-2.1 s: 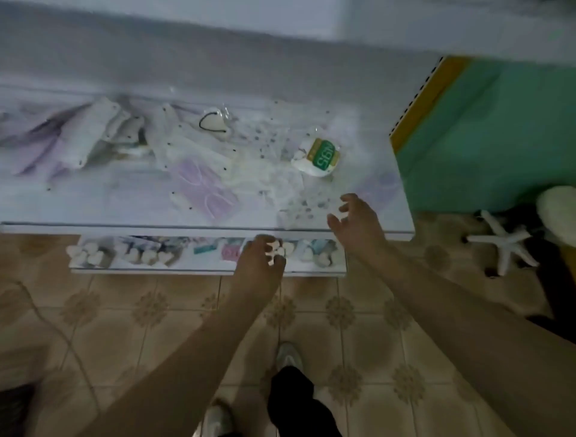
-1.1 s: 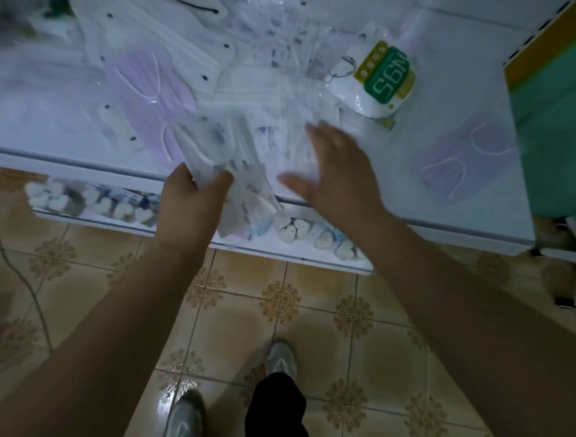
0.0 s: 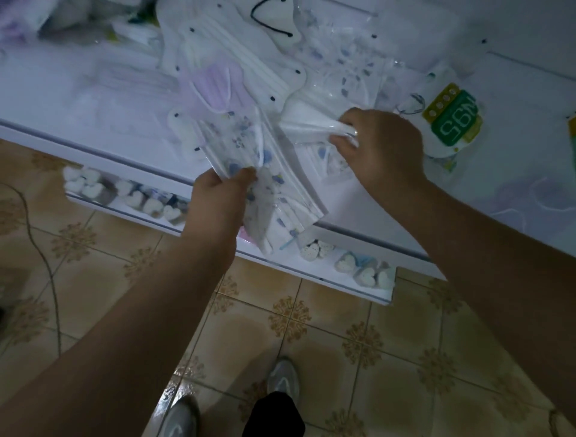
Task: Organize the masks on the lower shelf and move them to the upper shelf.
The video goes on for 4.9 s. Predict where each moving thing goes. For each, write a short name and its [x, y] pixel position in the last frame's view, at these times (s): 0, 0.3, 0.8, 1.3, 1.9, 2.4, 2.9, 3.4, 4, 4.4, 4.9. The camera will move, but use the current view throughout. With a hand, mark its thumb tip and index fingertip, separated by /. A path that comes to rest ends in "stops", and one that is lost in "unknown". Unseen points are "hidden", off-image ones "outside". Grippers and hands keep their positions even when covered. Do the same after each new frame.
stack of blue-patterned wrapped masks: [261, 180] [244, 160] [259, 153] [270, 185] [239, 191] [237, 149] [262, 130] [247, 79] [289, 125] [283, 130] [275, 118]
white wrapped mask with black loops: [315, 122] [358, 86] [452, 83] [452, 83] [452, 83] [452, 83] [452, 83] hidden hidden hidden hidden
left hand: [250, 167]/[251, 166] [233, 149]/[232, 145] [249, 149]/[250, 142] [236, 143]/[267, 154] [234, 188]/[234, 174] [231, 146]/[230, 148] [253, 130]/[243, 117] [245, 94]/[234, 71] [296, 104]/[290, 112] [273, 120]/[263, 111] [259, 107]/[256, 103]
right hand: [332, 132]/[346, 117] [379, 90]/[382, 98] [342, 107]/[357, 71] [313, 201]/[289, 183] [332, 172]/[335, 178] [254, 210]/[257, 188] [395, 96]/[402, 97] outside [312, 124]/[304, 148] [356, 105]/[371, 65] [357, 1]/[378, 29]

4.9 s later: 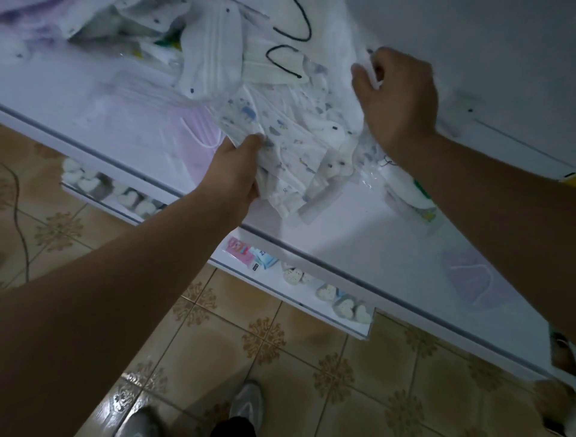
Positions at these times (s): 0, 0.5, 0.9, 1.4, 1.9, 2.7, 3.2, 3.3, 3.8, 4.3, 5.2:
stack of blue-patterned wrapped masks: [275, 149] [231, 144] [208, 164] hidden hidden hidden hidden hidden hidden hidden hidden
stack of white masks with black loops: hidden hidden hidden hidden hidden hidden hidden outside [282, 135] [265, 134] [229, 138]
left hand: [260, 137]/[259, 132] [234, 152]/[243, 149] [183, 149]/[209, 153] unknown
right hand: [360, 64]/[376, 89] [259, 154]/[296, 118] [197, 150]/[231, 152] unknown

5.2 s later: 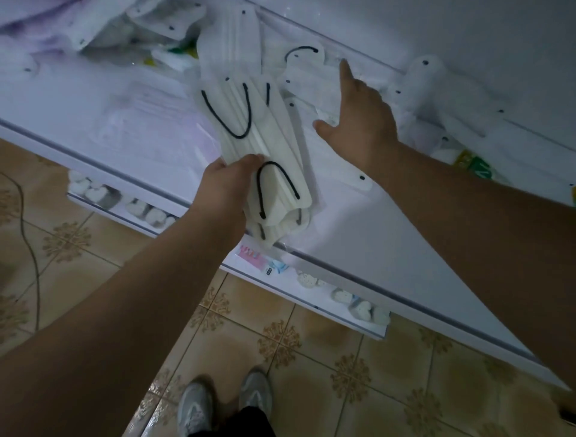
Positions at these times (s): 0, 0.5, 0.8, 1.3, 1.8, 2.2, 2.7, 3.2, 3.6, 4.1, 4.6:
stack of white masks with black loops: [256, 153] [254, 159] [223, 178] [223, 177] [182, 150] [164, 155] [121, 125] [111, 78] [157, 112] [176, 107] [269, 125]
left hand: [262, 149]/[254, 153] [247, 117]/[266, 137] [218, 163]/[206, 163] [217, 167]/[210, 163] [171, 133]/[160, 138] [155, 135]/[151, 139] [110, 114]/[110, 112] [119, 72]/[128, 88] [146, 111]/[134, 102] [174, 107]/[162, 95] [271, 127]/[263, 117]
right hand: [315, 121]/[345, 68] [347, 71]/[333, 77] [314, 172]/[329, 154] [330, 147]/[337, 150] [234, 117]/[248, 124] [258, 67]/[260, 65] [215, 157]/[205, 144] [131, 151]/[127, 122] [262, 53]/[273, 63] [292, 53]/[320, 74] [319, 160]/[335, 131]

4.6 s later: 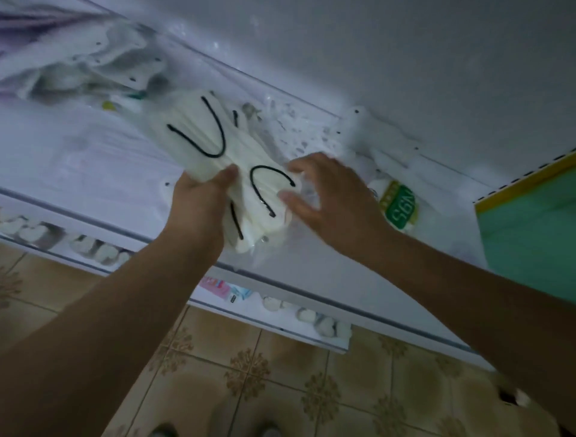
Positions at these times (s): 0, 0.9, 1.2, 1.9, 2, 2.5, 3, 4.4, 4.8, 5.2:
stack of white masks with black loops: [232, 167] [325, 214] [357, 230] [318, 245] [310, 250] [271, 242] hidden hidden hidden hidden
white wrapped mask with black loops: [436, 185] [421, 155] [376, 229] hidden hidden hidden hidden hidden hidden hidden
gray wrapped mask with black loops: [378, 137] [378, 137] [378, 137] [316, 204] [306, 204] [341, 188] [333, 192] stops
left hand: [235, 169]/[226, 159] [326, 220]/[311, 207] [360, 225]/[334, 210] [319, 239]/[318, 231] [312, 240]/[306, 238] [264, 233]/[261, 238] unknown
right hand: [278, 196]/[290, 171] [417, 148]/[424, 157] [390, 158]/[381, 170] [348, 262]/[338, 234] [350, 259]/[338, 235] [312, 216]/[303, 230] unknown

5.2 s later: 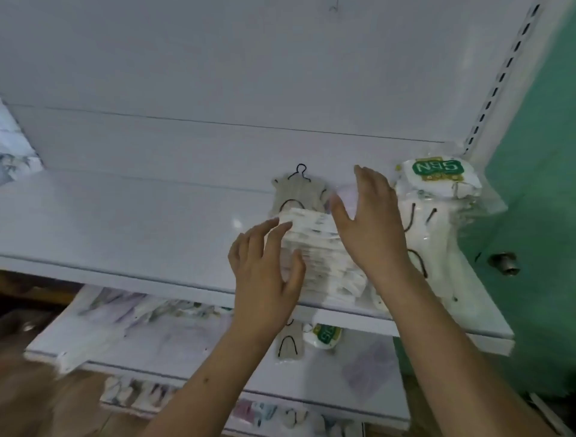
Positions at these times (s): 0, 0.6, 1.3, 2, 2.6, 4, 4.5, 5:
small stack of white masks with black loops: [88, 347] [88, 347] [76, 355] [94, 337] [104, 347] [85, 340] [27, 351] [22, 361]
gray wrapped mask with black loops: hidden hidden [132, 301] [132, 301] [127, 294] [108, 328] [105, 334] [101, 341]
gray wrapped mask with black loops: [87, 294] [87, 294] [87, 294] [87, 294] [87, 294] [87, 294] [87, 294] [73, 313]
left hand: [296, 248]/[290, 225] [98, 424]/[98, 403] [30, 418]/[41, 405] [84, 333]/[79, 337] [95, 343]/[98, 340] [78, 333]/[72, 333] [17, 347]/[18, 346] [10, 357]/[15, 354]
right hand: [334, 194]/[357, 165] [35, 348]/[56, 309] [75, 380]/[70, 350] [85, 318]/[86, 327] [148, 289]/[155, 292] [116, 347]/[125, 345] [70, 322]/[69, 302] [64, 324]/[78, 328]

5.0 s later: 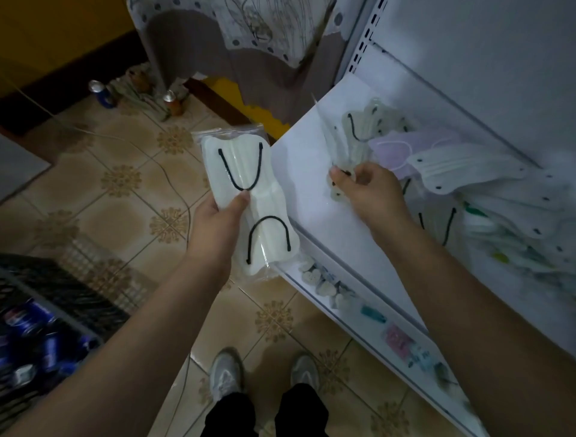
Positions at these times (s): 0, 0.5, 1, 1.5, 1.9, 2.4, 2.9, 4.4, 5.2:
small stack of white masks with black loops: [254, 203] [294, 210] [333, 215] [411, 242] [414, 254] [438, 258] [458, 255] outside hidden
gray wrapped mask with black loops: [335, 149] [346, 178] stops
bunch of gray wrapped masks: [517, 203] [517, 203] [517, 203] [517, 203] [503, 195] outside [530, 192] [458, 265] [458, 265]
left hand: [243, 191]/[244, 183] [286, 194]/[289, 186] [325, 202]/[322, 193] [395, 215]/[392, 219] [403, 251]/[403, 245] [428, 257]/[428, 246] [457, 257]/[444, 240] outside/[564, 374] unknown
right hand: [329, 168]/[345, 187] [436, 206]/[459, 164] outside/[551, 161] [457, 201]/[454, 193] [503, 234]/[533, 195] outside outside outside unknown

